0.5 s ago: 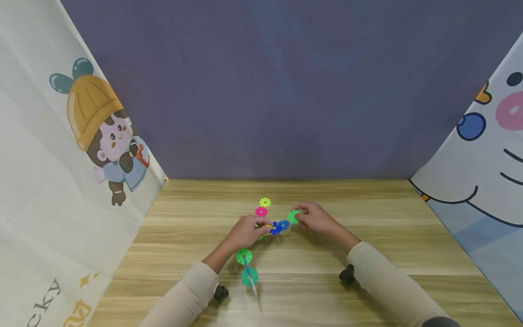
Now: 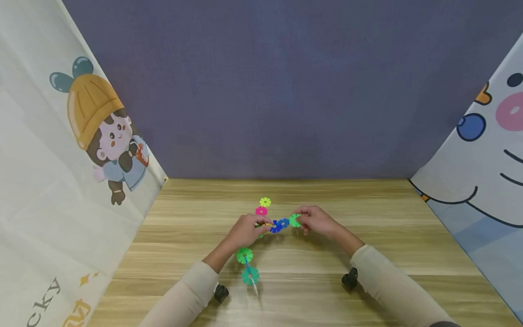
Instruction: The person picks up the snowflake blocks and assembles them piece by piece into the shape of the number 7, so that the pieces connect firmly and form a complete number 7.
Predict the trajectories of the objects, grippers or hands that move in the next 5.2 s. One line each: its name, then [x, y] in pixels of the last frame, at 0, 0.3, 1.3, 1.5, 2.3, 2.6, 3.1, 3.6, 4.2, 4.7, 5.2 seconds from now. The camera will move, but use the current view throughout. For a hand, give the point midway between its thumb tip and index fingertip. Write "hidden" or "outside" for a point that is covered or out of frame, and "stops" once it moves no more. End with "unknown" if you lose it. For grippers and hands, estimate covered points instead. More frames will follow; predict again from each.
multicolored snowflake block chain: [244, 255] [245, 256] [245, 255] [244, 256] [241, 254] [238, 256] [231, 259] [225, 261] [227, 257] [227, 257] [222, 262]
green snowflake block: [295, 220] [295, 222] [292, 224] [291, 224] [290, 223] [288, 224] [277, 227] [273, 228] [273, 224] [271, 223] [270, 228]
right hand: [296, 219] [296, 219] [294, 222] [293, 222] [292, 221] [290, 222] [280, 226] [278, 223] [270, 211] [265, 207] [261, 212]

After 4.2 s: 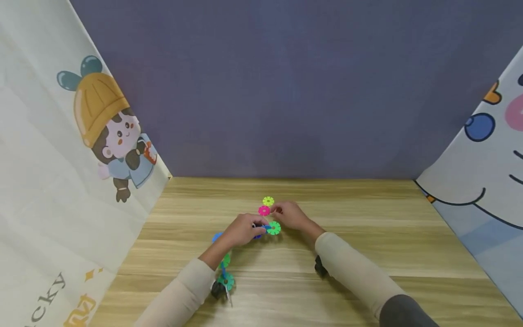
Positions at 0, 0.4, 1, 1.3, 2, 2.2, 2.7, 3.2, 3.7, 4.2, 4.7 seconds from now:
pink snowflake block: [264, 210] [264, 210] [263, 214] [267, 216] [277, 219] [278, 222] [283, 227] [282, 229] [285, 229] [283, 226] [282, 225]
right hand: [273, 215] [267, 210] [263, 215] [269, 216] [278, 220] [280, 225] [286, 229] [284, 231] [286, 231] [284, 227] [282, 228]

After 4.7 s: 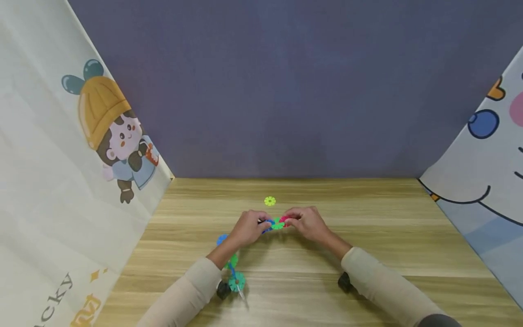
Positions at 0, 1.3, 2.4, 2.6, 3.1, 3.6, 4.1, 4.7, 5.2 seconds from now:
yellow snowflake block: [270, 201] [270, 201] [268, 201] [270, 201] [276, 205] [284, 208] [286, 210] [290, 213] [290, 216]
right hand: [285, 223] [281, 204] [271, 200] [272, 202] [281, 205] [287, 207] [289, 210] [293, 213] [293, 215]

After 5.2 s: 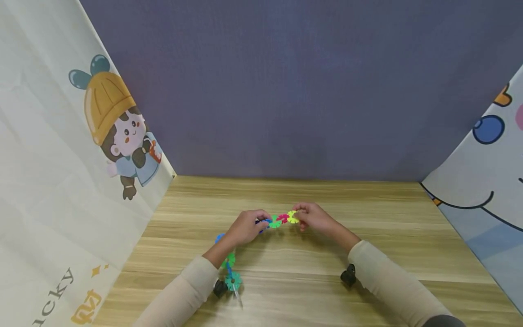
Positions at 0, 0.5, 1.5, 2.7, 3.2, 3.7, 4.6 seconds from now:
multicolored snowflake block chain: [230, 260] [231, 258] [235, 258] [255, 209] [265, 198] [268, 197] [289, 210]
green snowflake block: [275, 223] [276, 222] [280, 223] [289, 210] [298, 205] [298, 209] [298, 241]
pink snowflake block: [283, 218] [285, 219] [290, 220] [299, 210] [308, 207] [306, 213] [302, 251]
yellow snowflake block: [293, 217] [294, 218] [298, 219] [307, 212] [316, 210] [314, 218] [305, 262]
left hand: [272, 224] [275, 224] [279, 224] [264, 209] [247, 209] [245, 208] [265, 200]
right hand: [295, 216] [296, 216] [298, 218] [310, 211] [320, 210] [319, 217] [311, 262]

